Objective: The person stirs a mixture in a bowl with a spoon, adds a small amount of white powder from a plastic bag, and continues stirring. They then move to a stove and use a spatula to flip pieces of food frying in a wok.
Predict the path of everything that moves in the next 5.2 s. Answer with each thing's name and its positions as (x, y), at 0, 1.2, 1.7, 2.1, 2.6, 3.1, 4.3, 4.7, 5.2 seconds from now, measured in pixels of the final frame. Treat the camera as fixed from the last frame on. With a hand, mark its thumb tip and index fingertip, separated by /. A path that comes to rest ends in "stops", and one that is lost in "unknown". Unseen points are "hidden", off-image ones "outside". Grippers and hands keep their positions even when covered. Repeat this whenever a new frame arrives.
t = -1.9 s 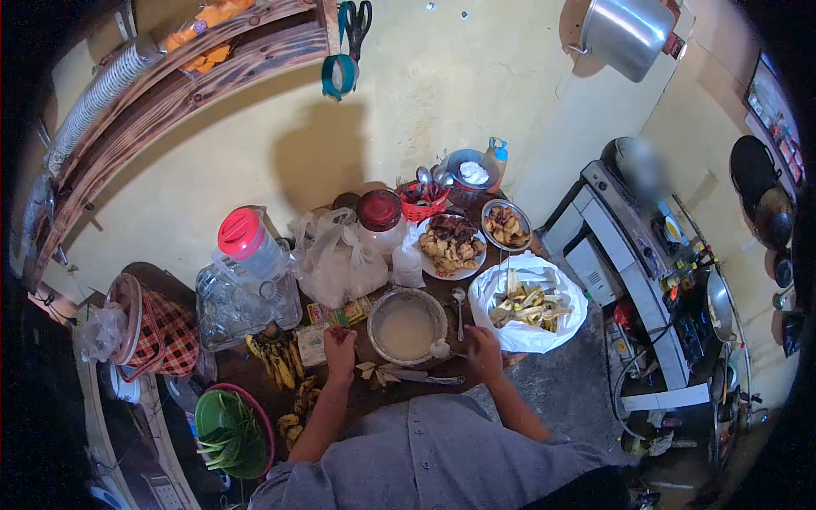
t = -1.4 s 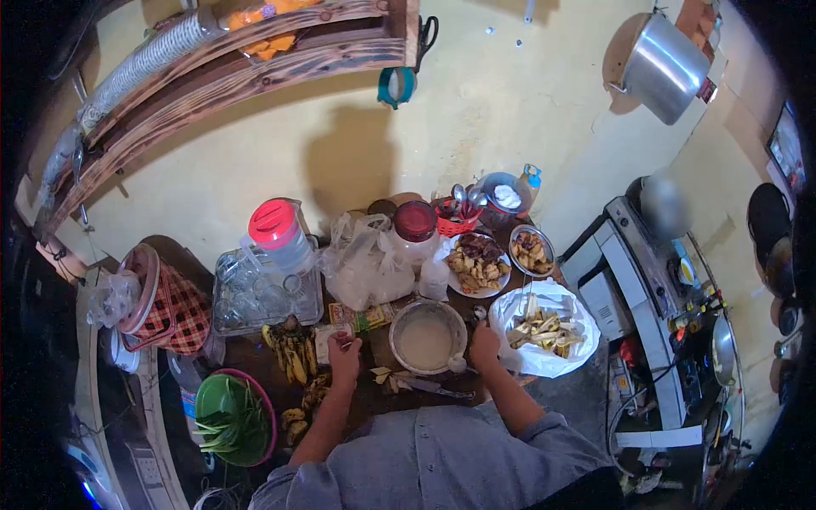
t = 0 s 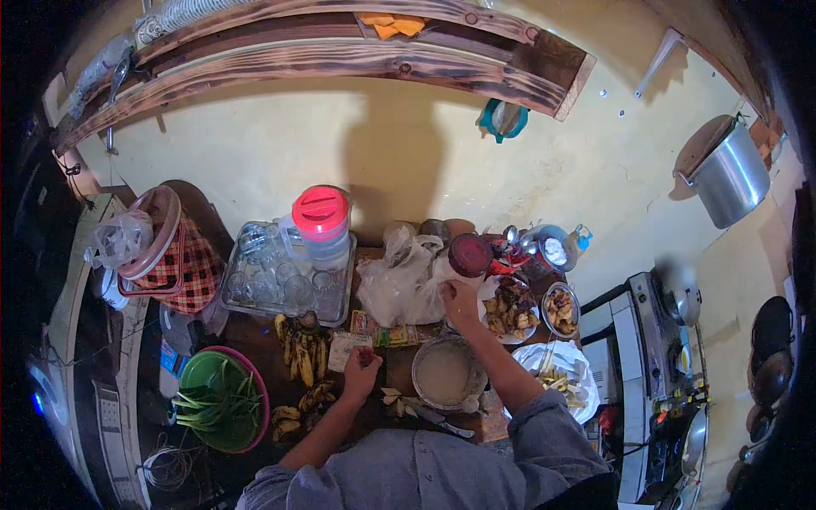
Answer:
batter-coated metal spoon: (478, 407) (478, 407) (478, 407) (478, 407) (478, 407) (478, 407) (476, 409) (462, 386) (466, 366)
shiny metal spoon: hidden (486, 297) (488, 338) (489, 369) (477, 382) hidden hidden hidden hidden
left hand: (379, 358)/(371, 352) (386, 364)/(378, 358) (388, 365)/(381, 359) (397, 372)/(390, 364) (398, 374)/(391, 366) (397, 373)/(389, 365) (411, 381)/(400, 372) (408, 385)/(398, 375) (411, 386)/(406, 375)
right hand: (446, 285)/(445, 285) (509, 287)/(500, 292) (528, 334)/(518, 337) (527, 365)/(515, 369) (491, 390)/(488, 390) (487, 317)/(487, 314) (487, 418)/(491, 411) (479, 383)/(481, 380) (477, 371)/(477, 369)

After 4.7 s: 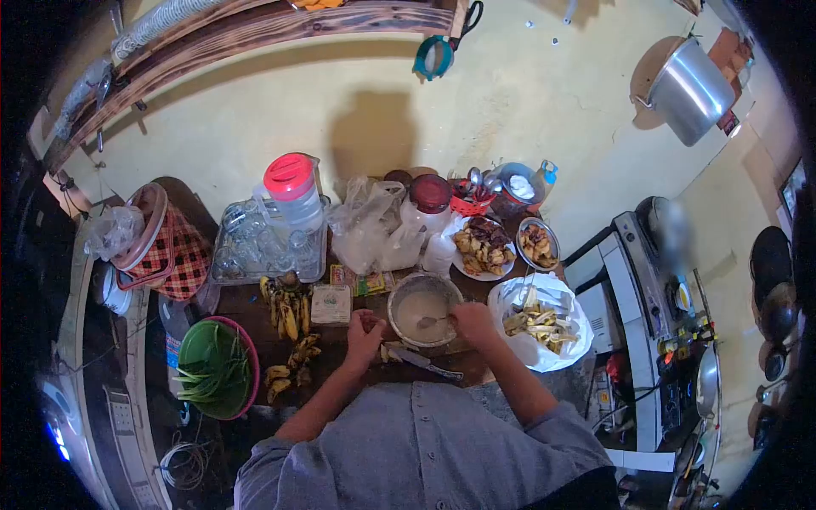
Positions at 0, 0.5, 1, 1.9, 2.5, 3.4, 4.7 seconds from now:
batter-coated metal spoon: (437, 320) (439, 300) (441, 297) (434, 317) (424, 312) (446, 293) (444, 300)
left hand: (382, 321)/(372, 313) (387, 326)/(382, 316) stops
right hand: (455, 315)/(456, 312) (452, 303)/(452, 303) (447, 303)/(449, 304) (442, 307)/(442, 306) (434, 312)/(434, 313) (454, 296)/(455, 298) (451, 303)/(453, 302)

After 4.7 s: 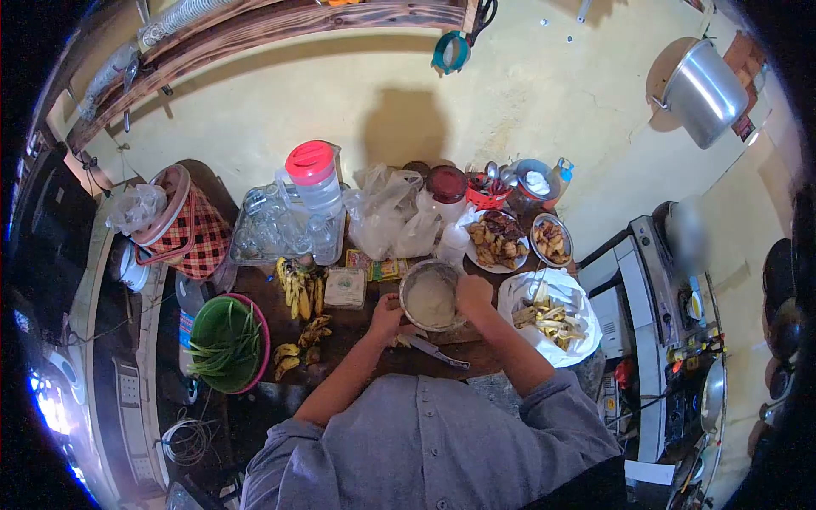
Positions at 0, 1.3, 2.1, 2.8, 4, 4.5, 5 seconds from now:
batter-coated metal spoon: (454, 286) (449, 285) (452, 285) (446, 287) (484, 325) (489, 323) (511, 333)
left hand: (407, 306)/(398, 296) (409, 307)/(402, 297) (409, 309)/(402, 297) (408, 309)/(400, 295) (412, 310)/(403, 297) (398, 308)/(389, 300) (491, 309)/(476, 287)
right hand: (461, 291)/(463, 290) (460, 292)/(461, 291) (456, 289)/(459, 289) (451, 288)/(452, 287) (487, 337)/(489, 332) (485, 343)/(500, 328) (512, 373)/(524, 353)

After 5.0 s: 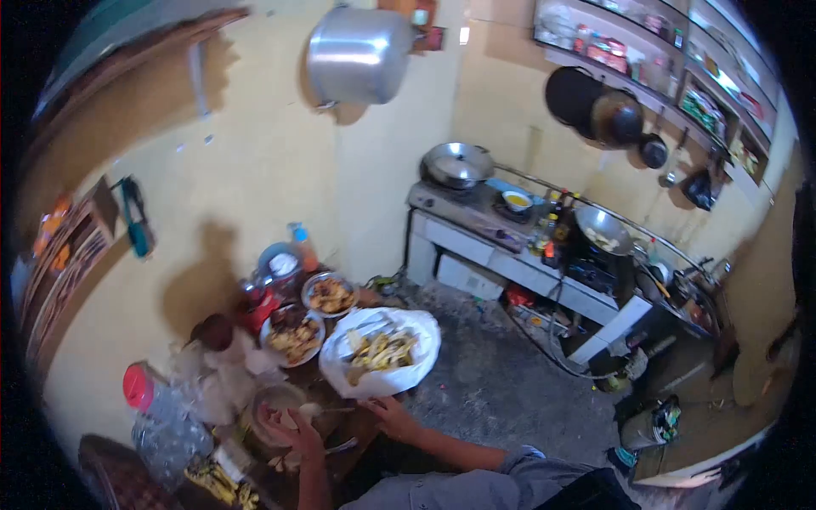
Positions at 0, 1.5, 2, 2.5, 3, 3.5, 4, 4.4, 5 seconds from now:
metal spatula with orange handle: (648, 269) (648, 269) (647, 266) (643, 268) (647, 231) (644, 222) (641, 215) (624, 222) (625, 225)
left hand: (290, 408)/(267, 403) (525, 325)/(520, 325) (584, 290)/(579, 292) (588, 291)/(582, 289) (557, 329)/(555, 326) (551, 319)/(546, 322) (543, 334)/(539, 335) (545, 325)/(539, 327) (545, 323)/(539, 328)
right hand: (374, 424)/(365, 405) (625, 324)/(628, 322) (665, 279)/(669, 273) (661, 279)/(663, 276) (668, 240)/(664, 236) (661, 219)/(657, 220) (658, 216)/(656, 216) (641, 225)/(639, 224) (643, 229)/(640, 231)

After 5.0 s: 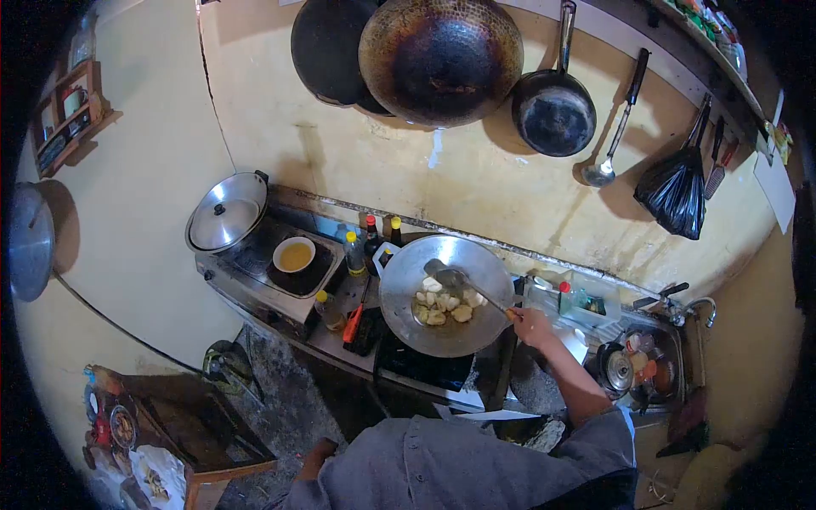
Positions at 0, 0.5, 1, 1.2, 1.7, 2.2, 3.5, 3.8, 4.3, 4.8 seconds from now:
metal spatula with orange handle: (478, 292) (455, 282) (466, 292) (480, 289) (472, 344) (507, 322) (488, 301) (507, 312) (515, 312) (510, 306)
right hand: (512, 316)/(509, 312) (494, 315)/(485, 301) (508, 322)/(497, 308) (519, 325)/(510, 309) (506, 380)/(502, 368) (542, 346)/(535, 342) (522, 320)/(518, 317) (532, 339)/(528, 333) (539, 353)/(540, 343) (547, 322)/(541, 318)

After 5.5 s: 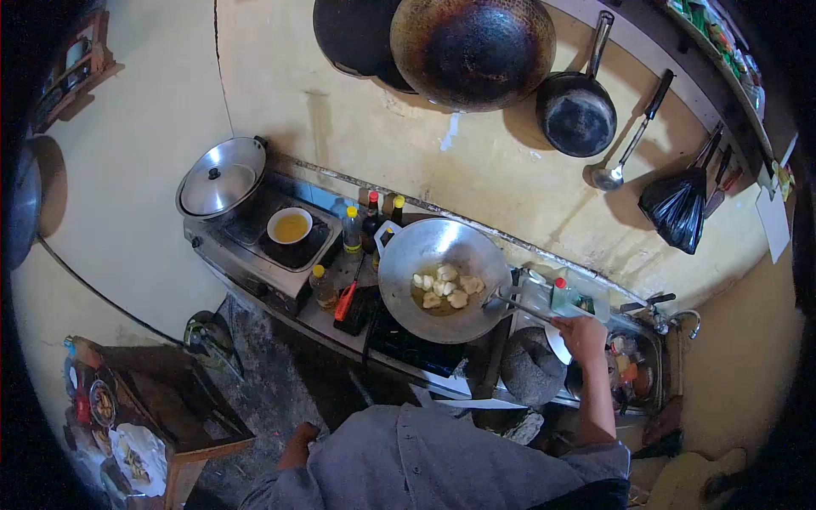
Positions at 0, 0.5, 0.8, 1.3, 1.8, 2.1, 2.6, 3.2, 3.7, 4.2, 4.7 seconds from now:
metal spatula with orange handle: (525, 309) (503, 319) (498, 315) (508, 310) (492, 278) (492, 292) (485, 319) (495, 322) (493, 328) (499, 285) (462, 289)
left hand: (319, 431)/(317, 431) (322, 425)/(318, 428) (320, 424)/(317, 426) (317, 428)/(313, 426) (317, 416)/(312, 418) (316, 432)/(314, 427) (323, 416)/(320, 415) (317, 424)/(316, 418) (323, 418)/(320, 420) (316, 425)/(316, 425) (317, 443)/(316, 441)
right hand: (564, 331)/(557, 322) (531, 358)/(525, 348) (522, 355)/(516, 345) (534, 348)/(530, 333) (509, 315)/(512, 305) (514, 333)/(516, 321) (500, 363)/(501, 347) (518, 372)/(516, 356) (516, 367)/(515, 352) (514, 326)/(514, 315) (492, 336)/(490, 322)

